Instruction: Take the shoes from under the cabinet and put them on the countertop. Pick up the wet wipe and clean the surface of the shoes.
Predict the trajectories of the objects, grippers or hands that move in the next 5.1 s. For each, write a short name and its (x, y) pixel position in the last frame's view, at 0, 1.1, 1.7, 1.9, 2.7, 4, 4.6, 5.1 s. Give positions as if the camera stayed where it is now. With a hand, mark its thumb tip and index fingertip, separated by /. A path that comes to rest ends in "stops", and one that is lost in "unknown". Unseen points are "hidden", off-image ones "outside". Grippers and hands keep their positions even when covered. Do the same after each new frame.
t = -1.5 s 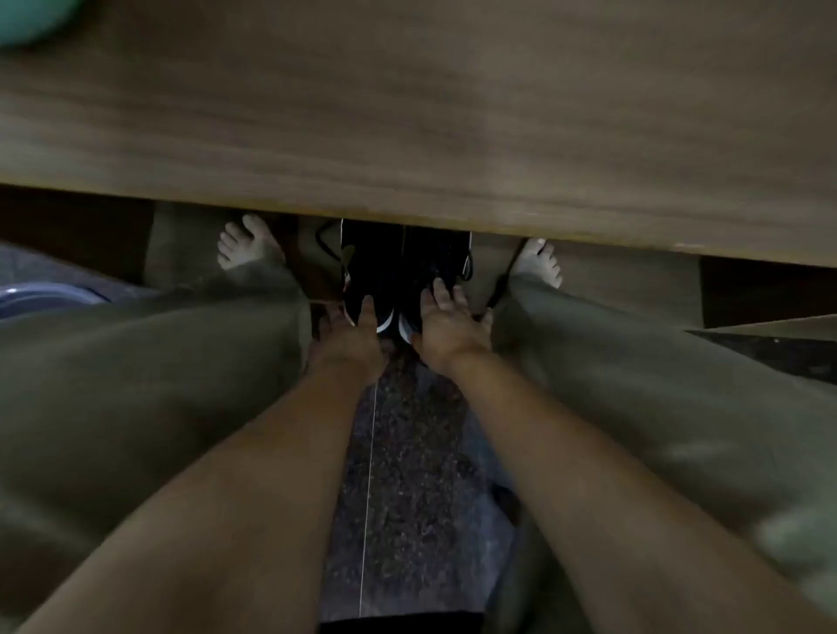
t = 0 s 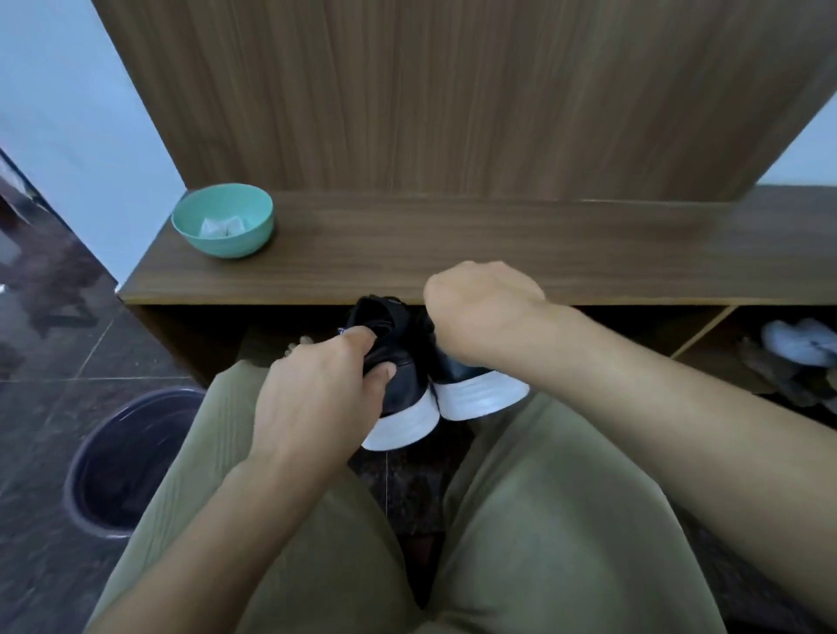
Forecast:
black sneaker with white sole (left foot): (387, 366) (370, 212) (367, 217) (364, 214) (387, 210) (342, 210) stops
black sneaker with white sole (right foot): (468, 366) (424, 213) (421, 219) (418, 216) (438, 211) (417, 204) stops
white wet wipe: (222, 227) (222, 227) (222, 227) (222, 227) (222, 227) (239, 222) (233, 196) (432, 168)
left hand: (391, 358)/(368, 363) (377, 291)/(377, 269) (379, 257)/(375, 261) (379, 269)/(373, 269) (388, 262)/(380, 262) (242, 214)/(236, 205) (222, 153)/(235, 147) (428, 135)/(426, 121)
right hand: (460, 317)/(453, 320) (423, 288)/(420, 267) (426, 292)/(426, 270) (429, 292)/(425, 269) (439, 290)/(436, 268) (439, 207)/(433, 202) (442, 195)/(432, 189) (414, 176)/(435, 142)

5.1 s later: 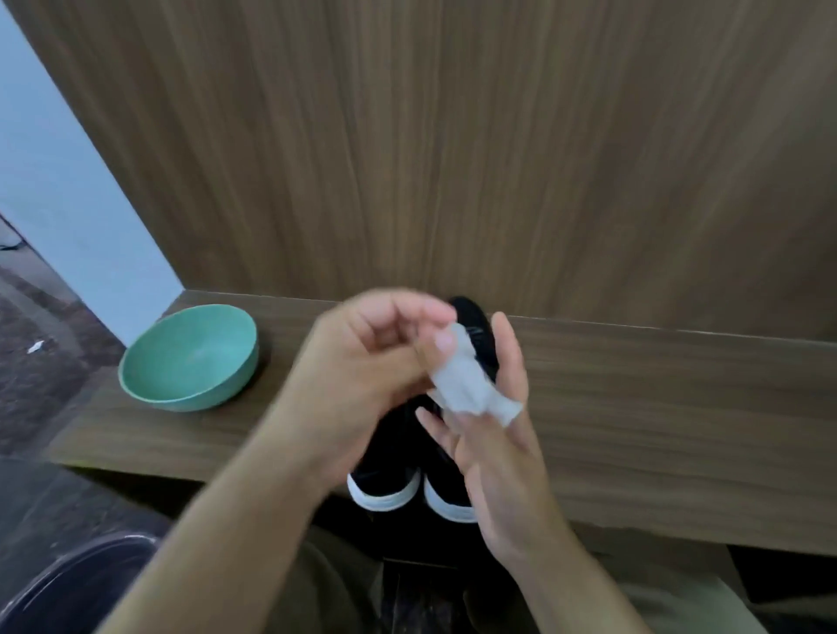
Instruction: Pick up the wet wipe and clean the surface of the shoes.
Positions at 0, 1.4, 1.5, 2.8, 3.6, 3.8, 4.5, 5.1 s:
black sneaker with white sole (right foot): (447, 438) (428, 379) (428, 380) (433, 381) (467, 416) stops
white wet wipe: (468, 382) (430, 437) (435, 414) (479, 408) (573, 395) (576, 396) (587, 393) (576, 395)
left hand: (460, 344)/(459, 322) (414, 436)/(409, 386) (435, 443)/(415, 389) (467, 448)/(435, 375) (500, 393)/(481, 370) (498, 368)/(492, 362) (503, 85)/(532, 82) (441, 375)/(438, 372)
right hand: (432, 401)/(479, 317) (431, 493)/(420, 443) (456, 426)/(446, 392) (487, 406)/(472, 398) (580, 397)/(582, 384) (582, 396)/(586, 383) (591, 395)/(598, 382) (581, 397)/(587, 383)

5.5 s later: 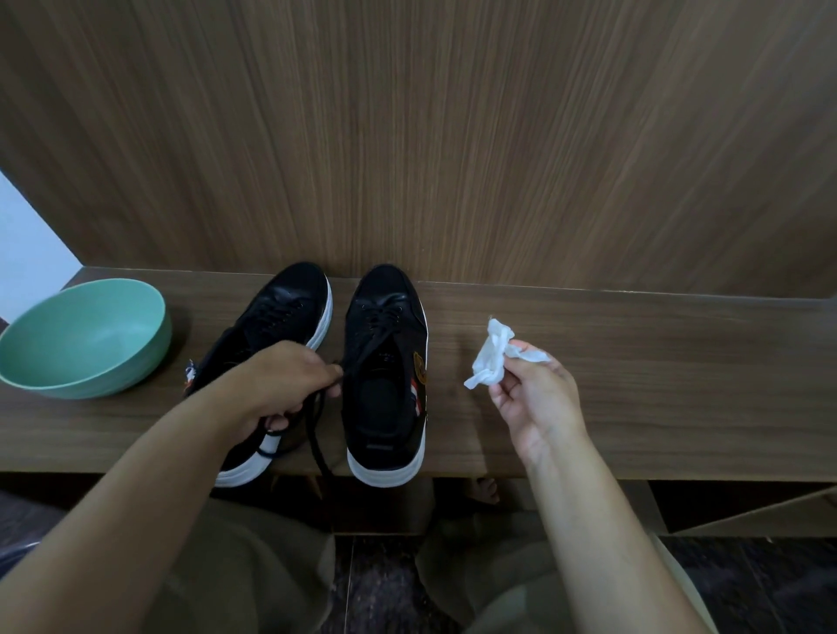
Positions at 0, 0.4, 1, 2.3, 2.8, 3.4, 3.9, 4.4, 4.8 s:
black sneaker with white sole (right foot): (385, 373) (385, 373) (385, 373) (385, 373) (385, 373) (385, 367) (386, 369) (387, 363) (355, 344)
white wet wipe: (493, 354) (496, 354) (496, 354) (499, 353) (517, 348) (488, 355) (485, 357) (475, 358) (374, 373)
left hand: (347, 361)/(333, 394) (379, 278)/(345, 290) (347, 186)/(372, 170) (393, 379)/(401, 365) (445, 364)/(452, 365) (384, 397)/(417, 376) (383, 402)/(391, 412) (431, 420)/(390, 330) (369, 409)/(349, 330)
right hand: (499, 356)/(504, 342) (502, 355)/(506, 341) (501, 355)/(504, 341) (504, 355)/(508, 339) (518, 349)/(522, 333) (494, 359)/(496, 343) (491, 358)/(492, 344) (483, 361)/(472, 334) (364, 375)/(346, 367)

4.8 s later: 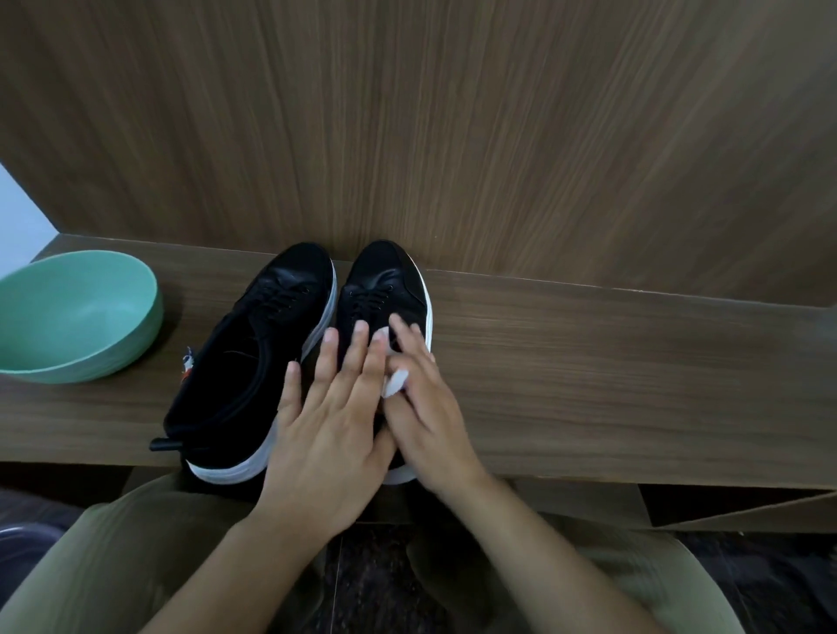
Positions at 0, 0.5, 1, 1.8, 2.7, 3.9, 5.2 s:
black sneaker with white sole (right foot): (385, 342) (371, 342) (372, 351) (372, 361) (372, 360) (405, 383) (425, 387)
white wet wipe: (391, 369) (394, 350) (375, 268) (379, 453) (383, 435) (403, 310) (528, 319)
left hand: (390, 411)/(371, 324) (379, 415)/(382, 333) (369, 413)/(371, 337) (378, 390)/(371, 341) (372, 394)/(371, 343) (439, 379)/(389, 290) (425, 344)/(432, 299)
right hand: (381, 371)/(361, 362) (394, 393)/(387, 341) (392, 286)/(388, 260) (390, 470)/(392, 408) (380, 430)/(387, 373) (418, 315)/(406, 289) (527, 298)/(530, 262)

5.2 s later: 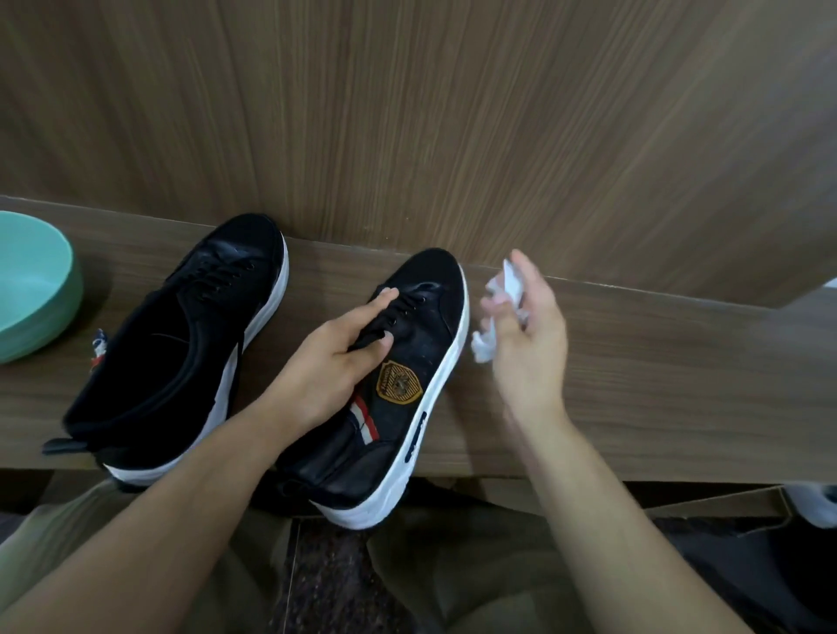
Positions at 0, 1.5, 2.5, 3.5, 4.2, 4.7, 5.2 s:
black sneaker with white sole (right foot): (387, 382) (378, 361) (373, 366) (379, 378) (385, 397) (385, 398) (395, 361)
white wet wipe: (500, 311) (346, 398) (384, 406) (443, 302) (412, 283) (394, 273) (506, 300)
left hand: (389, 334)/(399, 286) (363, 321)/(372, 292) (371, 323)/(372, 293) (374, 326)/(380, 289) (398, 349)/(396, 297) (398, 356)/(399, 302) (395, 337)/(422, 290)
right hand: (500, 288)/(505, 249) (359, 464)/(348, 398) (356, 396)/(337, 376) (462, 256)/(447, 245) (387, 282)/(374, 258) (397, 281)/(390, 254) (525, 309)/(524, 318)

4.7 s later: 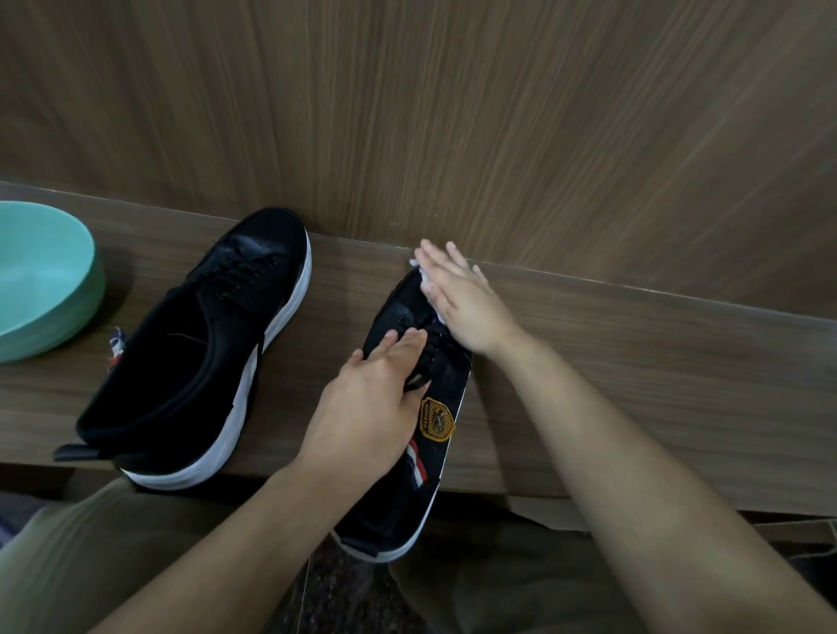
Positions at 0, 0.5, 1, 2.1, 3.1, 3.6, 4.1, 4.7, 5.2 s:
black sneaker with white sole (right foot): (411, 408) (420, 366) (405, 332) (387, 318) (406, 345) (403, 342) (404, 345) (399, 344) (456, 370)
white wet wipe: (421, 272) (540, 304) (463, 373) (400, 448) (411, 399) (430, 407) (428, 422) (489, 358) (482, 360)
left hand: (426, 363)/(427, 304) (421, 341)/(451, 292) (387, 445)/(403, 343) (351, 420)/(412, 350) (403, 369)/(382, 326) (410, 376)/(378, 321) (407, 379)/(380, 323) (422, 471)/(385, 314) (458, 517)/(433, 340)
right hand: (424, 281)/(417, 252) (562, 314)/(559, 323) (476, 359)/(458, 333) (451, 456)/(412, 423) (419, 400)/(417, 379) (437, 401)/(431, 390) (444, 418)/(440, 408) (502, 350)/(502, 345) (489, 367)/(484, 349)

